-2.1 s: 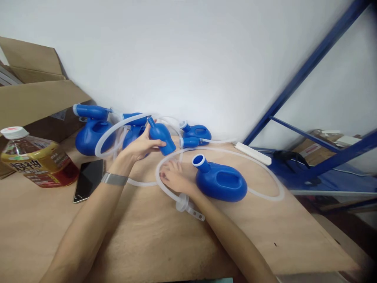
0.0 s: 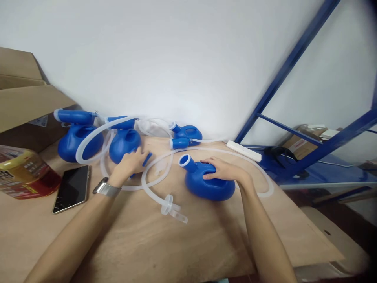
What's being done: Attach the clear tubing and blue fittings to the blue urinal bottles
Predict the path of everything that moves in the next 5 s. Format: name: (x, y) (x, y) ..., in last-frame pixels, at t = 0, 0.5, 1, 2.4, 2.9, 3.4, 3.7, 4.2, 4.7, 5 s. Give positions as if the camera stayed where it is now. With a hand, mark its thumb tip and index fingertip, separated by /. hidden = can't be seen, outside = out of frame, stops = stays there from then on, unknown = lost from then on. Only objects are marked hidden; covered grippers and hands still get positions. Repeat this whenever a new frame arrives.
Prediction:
blue funnel fitting: (140, 164) (138, 161) (141, 164) (186, 160) (196, 187) (196, 184) (173, 154) (181, 166) (179, 170) (176, 170)
clear lid with strap: hidden hidden hidden (164, 138) (187, 162) (181, 164) (154, 154) (166, 165) (166, 168) hidden
left hand: (144, 164)/(148, 153) (161, 168)/(161, 168) (153, 153)/(150, 149) (153, 137)/(163, 122) (189, 189)/(200, 144) (191, 183)/(196, 147) (176, 156)/(178, 128) (183, 165)/(184, 150) (177, 161)/(186, 151) (173, 160)/(186, 153)
right hand: (203, 177)/(199, 163) (204, 181)/(198, 165) (204, 178)/(199, 164) (175, 169)/(175, 145) (177, 173)/(175, 170) (177, 161)/(172, 165) (206, 143)/(187, 133) (187, 155)/(180, 149) (186, 151)/(185, 161) (182, 156)/(174, 158)

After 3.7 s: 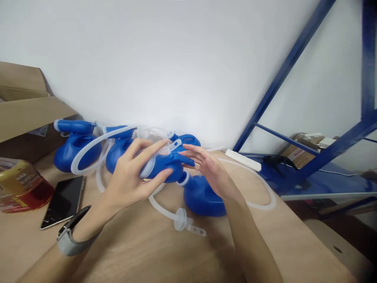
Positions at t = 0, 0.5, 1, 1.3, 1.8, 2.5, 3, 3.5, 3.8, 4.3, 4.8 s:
blue urinal bottle: (206, 196) (206, 196) (206, 196) (206, 196) (206, 196) (206, 196) (206, 196) (206, 196) (209, 197) (211, 203) (209, 202)
blue funnel fitting: (167, 167) (176, 178) (174, 182) (170, 183) (169, 179) (164, 163) (183, 170) (189, 170) stops
clear tube with end cap: (226, 160) (226, 160) (226, 160) (226, 160) (226, 160) (226, 160) (226, 160) (224, 165) (230, 168) (230, 165) (226, 162)
clear lid with strap: (148, 167) (160, 178) (160, 181) hidden hidden hidden hidden hidden hidden hidden hidden
left hand: (171, 168)/(172, 141) (177, 177)/(178, 162) (172, 173)/(180, 164) (168, 172)/(180, 165) (170, 173)/(177, 168) (157, 149)/(160, 145) (180, 161)/(176, 157) (179, 230)/(187, 204) (163, 174)/(165, 156) (187, 186)/(185, 170) (195, 187)/(191, 176)
right hand: (199, 156)/(182, 145) (180, 168)/(175, 160) (181, 163)/(180, 173) (176, 168)/(169, 170) (178, 169)/(168, 154) (209, 170)/(208, 150) (227, 186)/(222, 184) (238, 184)/(225, 177) (222, 197)/(219, 178) (221, 202)/(220, 184) (222, 199)/(220, 184)

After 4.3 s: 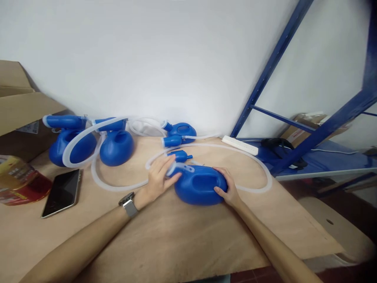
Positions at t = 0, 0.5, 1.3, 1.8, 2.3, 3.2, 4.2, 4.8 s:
blue funnel fitting: (180, 156) (180, 156) (180, 156) (180, 156) (180, 156) (180, 156) (159, 131) (165, 127)
clear tube with end cap: (217, 146) (211, 143) (214, 146) (216, 146) (215, 145) (219, 142) (261, 154) (145, 169)
left hand: (178, 171)/(175, 156) (185, 172)/(182, 162) (183, 164)/(176, 169) (184, 161)/(180, 167) (182, 158)/(178, 168) (182, 163)/(177, 164) (145, 119)/(149, 116) (165, 137)/(152, 110)
right hand: (212, 185)/(212, 168) (213, 182)/(212, 168) (184, 168)/(181, 166) (186, 163)/(182, 165) (186, 169)/(181, 165) (183, 167)/(180, 163) (202, 136)/(194, 136) (215, 133)/(208, 135)

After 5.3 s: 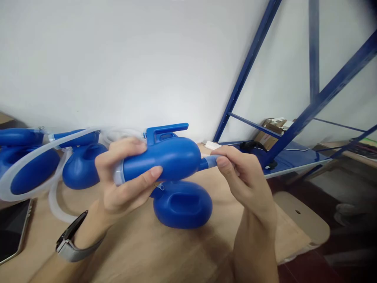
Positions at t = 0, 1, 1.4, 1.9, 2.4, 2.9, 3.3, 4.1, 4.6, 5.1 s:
blue funnel fitting: (163, 160) (162, 155) (159, 152) (160, 154) (159, 155) (145, 141) (146, 141) (156, 145) (152, 146) (145, 158)
clear tube with end cap: (211, 160) (204, 157) (255, 196) (253, 194) (200, 157) (231, 158) (259, 177) (275, 191) (271, 204) (327, 206)
clear lid with strap: (120, 173) (122, 154) (124, 152) (130, 164) (123, 152) (109, 143) (113, 157) (125, 155) (115, 153) (109, 170)
left hand: (159, 168)/(159, 176) (159, 168)/(160, 154) (161, 165)/(160, 148) (164, 161)/(161, 145) (162, 169)/(160, 150) (149, 152)/(142, 134) (147, 149)/(139, 132) (154, 152)/(149, 136) (154, 161)/(156, 148) (151, 160)/(139, 145)
right hand: (216, 156)/(210, 167) (203, 150)/(193, 159) (197, 148)/(189, 153) (196, 147)/(190, 151) (200, 152)/(190, 159) (244, 147)/(228, 145) (211, 136)/(202, 132) (194, 144)/(187, 137) (193, 152)/(189, 146) (199, 158)/(190, 149)

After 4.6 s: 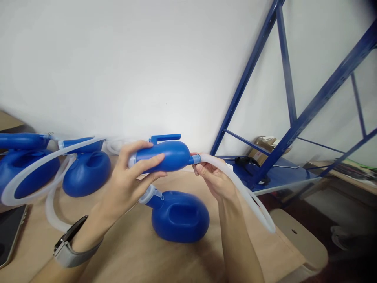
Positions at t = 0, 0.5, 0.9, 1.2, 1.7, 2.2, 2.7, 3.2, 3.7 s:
blue urinal bottle: (180, 216) (180, 216) (181, 229) (180, 244) (214, 204) (217, 194) (220, 185) stops
blue funnel fitting: (164, 156) (160, 165) (171, 202) (180, 205) (222, 182) (225, 175) (227, 168) stops
clear tube with end cap: (256, 207) (299, 210) hidden hidden outside (333, 245) (283, 225) stops
clear lid with strap: (133, 160) (129, 174) (149, 199) (159, 206) (207, 179) (211, 171) (215, 163) stops
blue urinal bottle: (86, 174) (86, 174) (86, 174) (86, 174) (86, 174) (84, 174) (93, 189) (112, 229) (164, 238)
blue funnel fitting: (82, 145) (82, 145) (82, 145) (82, 145) (82, 145) (81, 147) (90, 156) (78, 179) (148, 199)
clear tube with end cap: (62, 226) (62, 226) (62, 226) (62, 226) (62, 226) (95, 228) (91, 231) hidden outside
clear lid with strap: (61, 146) (61, 146) (61, 146) (61, 146) (61, 146) (60, 149) (65, 160) (34, 200) (141, 221)
left hand: (161, 169)/(165, 158) (161, 168)/(151, 154) (174, 198)/(162, 194) (179, 204)/(169, 200) (177, 217)/(177, 195) (82, 173)/(71, 161) (104, 176)/(100, 167) (110, 219)/(119, 203) (161, 268)/(172, 241)
right hand: (195, 163)/(191, 158) (199, 169)/(190, 161) (193, 225)/(194, 207) (182, 236)/(191, 215) (215, 209)/(225, 195) unknown

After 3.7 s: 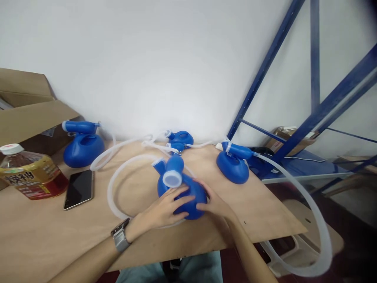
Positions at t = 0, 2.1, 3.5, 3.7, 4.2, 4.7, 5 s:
blue urinal bottle: (186, 197) (179, 189) (182, 193) (184, 191) (186, 187) (187, 188) (190, 189)
blue funnel fitting: (174, 168) (173, 158) (172, 166) (174, 167) (181, 166) (181, 167) (185, 169)
clear tube with end cap: (113, 206) (164, 192) (164, 206) (166, 212) (169, 223) (170, 218) (158, 230)
clear lid with strap: (172, 179) hidden hidden hidden hidden hidden (157, 162)
right hand: (197, 205)/(192, 179) (167, 164)/(169, 152) (174, 184)/(173, 153) (176, 186)/(170, 153) (184, 183)/(174, 156) (185, 184)/(174, 157) (190, 183)/(176, 158)

